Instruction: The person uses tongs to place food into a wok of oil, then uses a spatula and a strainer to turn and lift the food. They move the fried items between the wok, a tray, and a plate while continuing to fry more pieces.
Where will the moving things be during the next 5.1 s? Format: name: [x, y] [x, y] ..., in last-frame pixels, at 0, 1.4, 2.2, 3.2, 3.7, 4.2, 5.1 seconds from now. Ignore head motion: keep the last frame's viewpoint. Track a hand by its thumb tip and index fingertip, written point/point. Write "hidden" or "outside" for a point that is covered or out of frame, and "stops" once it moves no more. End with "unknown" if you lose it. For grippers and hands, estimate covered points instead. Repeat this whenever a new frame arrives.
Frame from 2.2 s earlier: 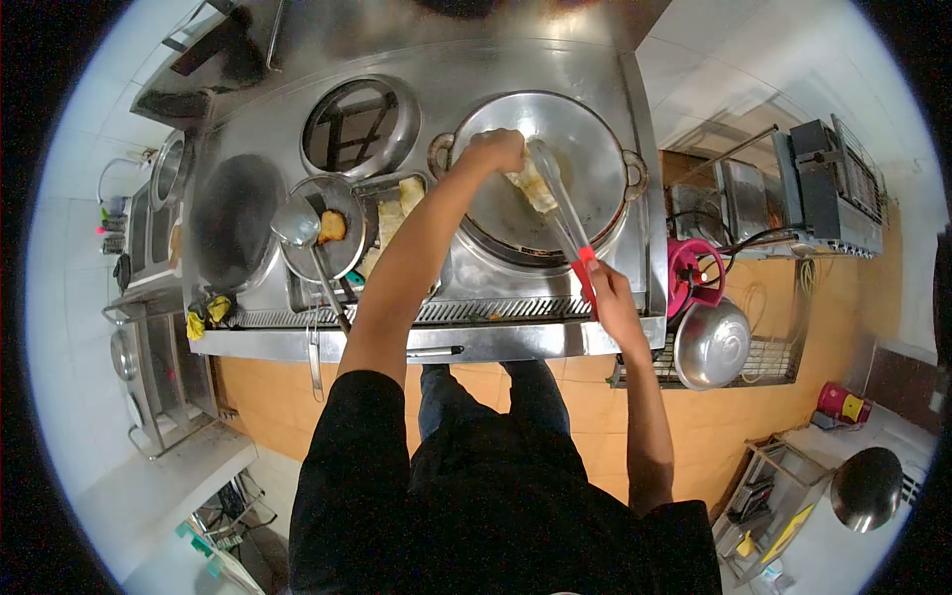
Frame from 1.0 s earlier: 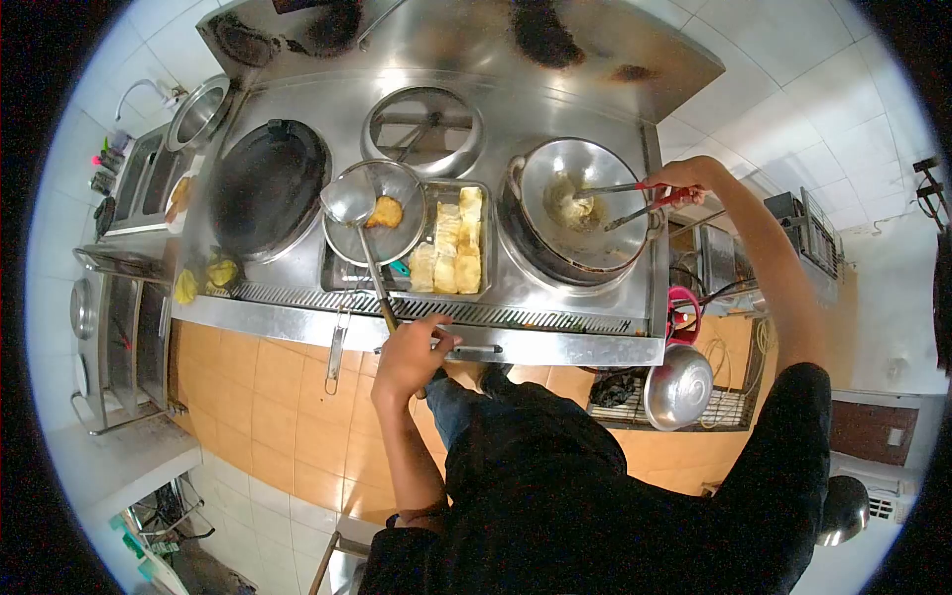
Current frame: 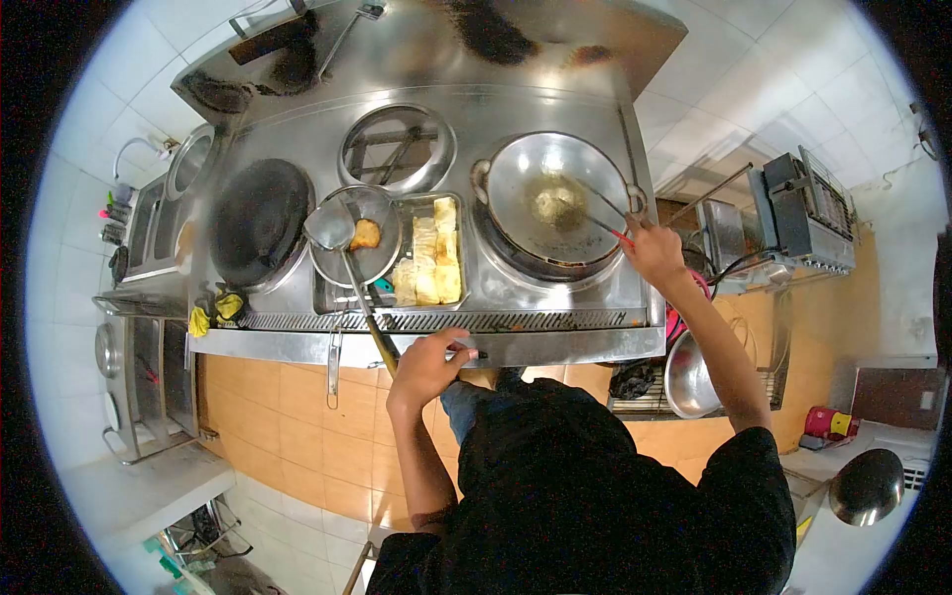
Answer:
pale battered food slice: [556, 199] [567, 199] [567, 197] [572, 196] [562, 199] [574, 192] [562, 198]
left hand: [473, 349]/[465, 334] [465, 347]/[457, 330] [468, 344]/[459, 326] [464, 335]/[458, 316] [461, 330]/[454, 313] stops
right hand: [625, 239]/[630, 213] [641, 236]/[648, 206] [624, 239]/[635, 221] [640, 243]/[652, 214] [619, 252]/[630, 226] [635, 244]/[648, 217] [633, 249]/[648, 227]

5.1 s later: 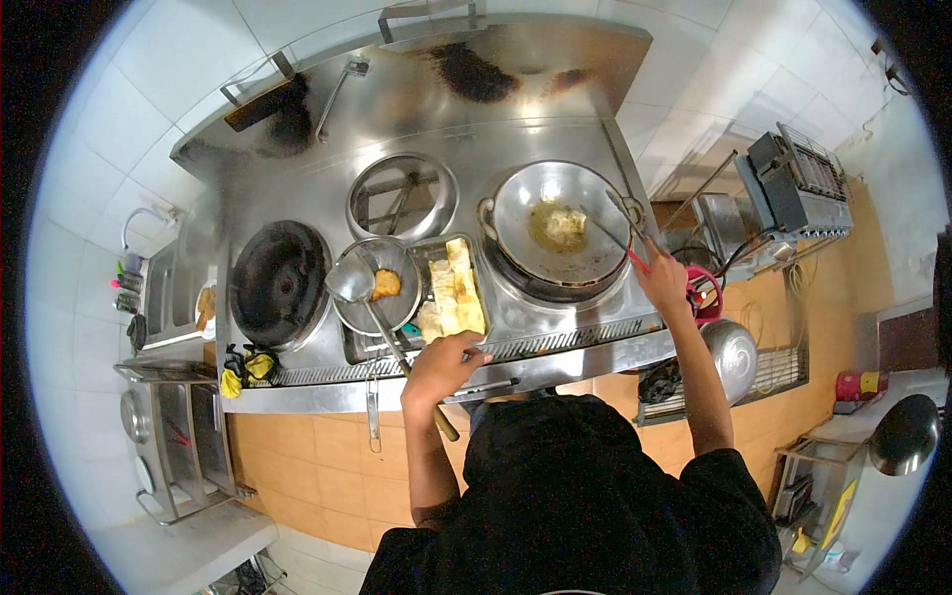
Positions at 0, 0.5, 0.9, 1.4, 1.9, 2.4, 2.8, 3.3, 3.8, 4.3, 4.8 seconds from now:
red-handled metal tongs: [617, 234] [602, 244] [608, 239] [605, 240] [616, 239] [614, 234] [607, 237] [611, 236] [588, 249] [488, 298] [455, 312]
left hand: [490, 355]/[481, 340] [492, 360]/[482, 344] [514, 366]/[500, 350] [539, 366]/[521, 352] [546, 374]/[529, 359] [538, 341]/[533, 332] [536, 323]/[535, 313] [481, 338]/[485, 339] [451, 359]/[457, 361] [373, 398]/[358, 388] [380, 429]/[375, 420]
right hand: [638, 259]/[648, 236] [620, 262]/[627, 256] [623, 256]/[624, 244] [623, 254]/[623, 245] [635, 246]/[636, 242] [633, 244]/[633, 243] [626, 246]/[628, 246] [635, 261]/[636, 252] [608, 275]/[610, 263] [513, 331]/[521, 310] [466, 336]/[483, 307]

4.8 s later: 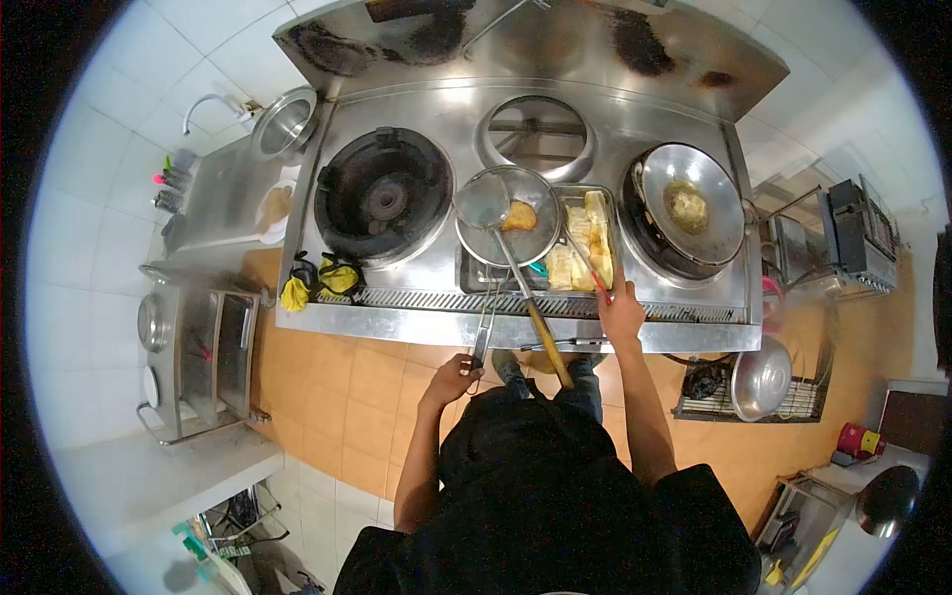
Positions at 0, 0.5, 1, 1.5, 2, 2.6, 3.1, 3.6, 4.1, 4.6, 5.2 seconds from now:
wooden-handled metal spatula: [519, 275] [519, 275] [537, 215] [647, 195] [640, 245] [516, 278] stops
round mesh strainer: [509, 217] [510, 217] [503, 166] [520, 153] [627, 189] [508, 225] stops
golden fried fritter: [519, 216] [520, 217] [511, 167] [528, 152] [642, 194] [519, 221] stops
long thin gas lighter: [576, 342] [576, 342] [576, 342] [576, 342] [576, 342] [576, 342] [576, 342] [576, 342] [570, 368] [589, 388] [630, 434]
left hand: [484, 368]/[472, 358] [497, 344]/[493, 360] [475, 323]/[470, 345] [483, 320]/[472, 347] [575, 335]/[563, 355] [528, 347]/[527, 364] [511, 350]/[511, 356] [505, 353]/[508, 357] [482, 368]/[489, 349] [483, 357]/[487, 357] [437, 339]/[425, 328]
right hand: [600, 287]/[623, 262] [539, 340]/[554, 326] [566, 308]/[577, 293] [640, 297]/[652, 288] [655, 336]/[666, 326] [550, 342]/[558, 324] [533, 346]/[541, 329] [590, 387]/[589, 387] [550, 375]/[546, 380] [548, 382]/[546, 390] [651, 436]/[650, 443]

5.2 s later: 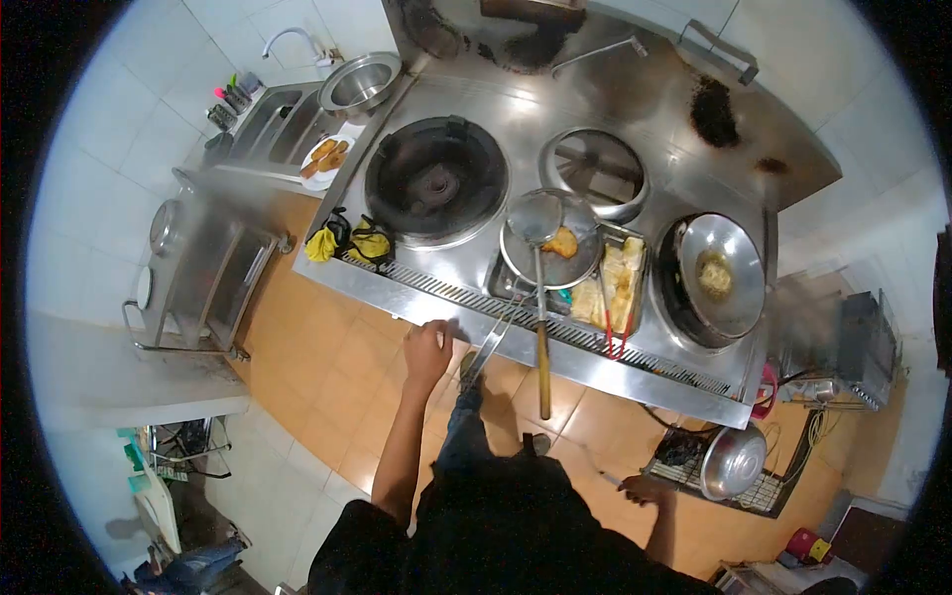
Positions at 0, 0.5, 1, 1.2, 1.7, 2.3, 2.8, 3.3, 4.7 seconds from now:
pale battered food slice: [716, 275] [716, 275] [716, 275] [716, 275] [716, 275] [716, 275] [716, 275] [716, 275] [708, 249]
wooden-handled metal spatula: [540, 302] [540, 302] [540, 302] [540, 302] [540, 302] [560, 287] [709, 280] [776, 333] [750, 309]
round mesh strainer: [550, 239] [550, 239] [550, 239] [550, 239] [550, 239] [557, 238] [581, 215] [576, 213] [565, 207]
golden fried fritter: [562, 242] [562, 242] [562, 242] [562, 242] [562, 242] [569, 240] [591, 217] [585, 213] [575, 205]
long thin gas lighter: [605, 475] [547, 379] [443, 277] [443, 283] [455, 289] stops
left hand: [451, 331]/[442, 317] [411, 290]/[373, 272] [404, 297]/[373, 277] [408, 311]/[384, 283] [462, 363]/[453, 365] [516, 353]/[512, 374] [556, 347]/[551, 367] [545, 339]/[538, 362] [557, 352]/[554, 375]
right hand: [623, 483]/[619, 490] [569, 389]/[563, 403] [454, 285]/[457, 275] [463, 295]/[462, 284] [537, 345]/[564, 331] [588, 372]/[597, 355] [716, 368]/[719, 359] [783, 388]/[790, 366] [788, 342]/[780, 329]

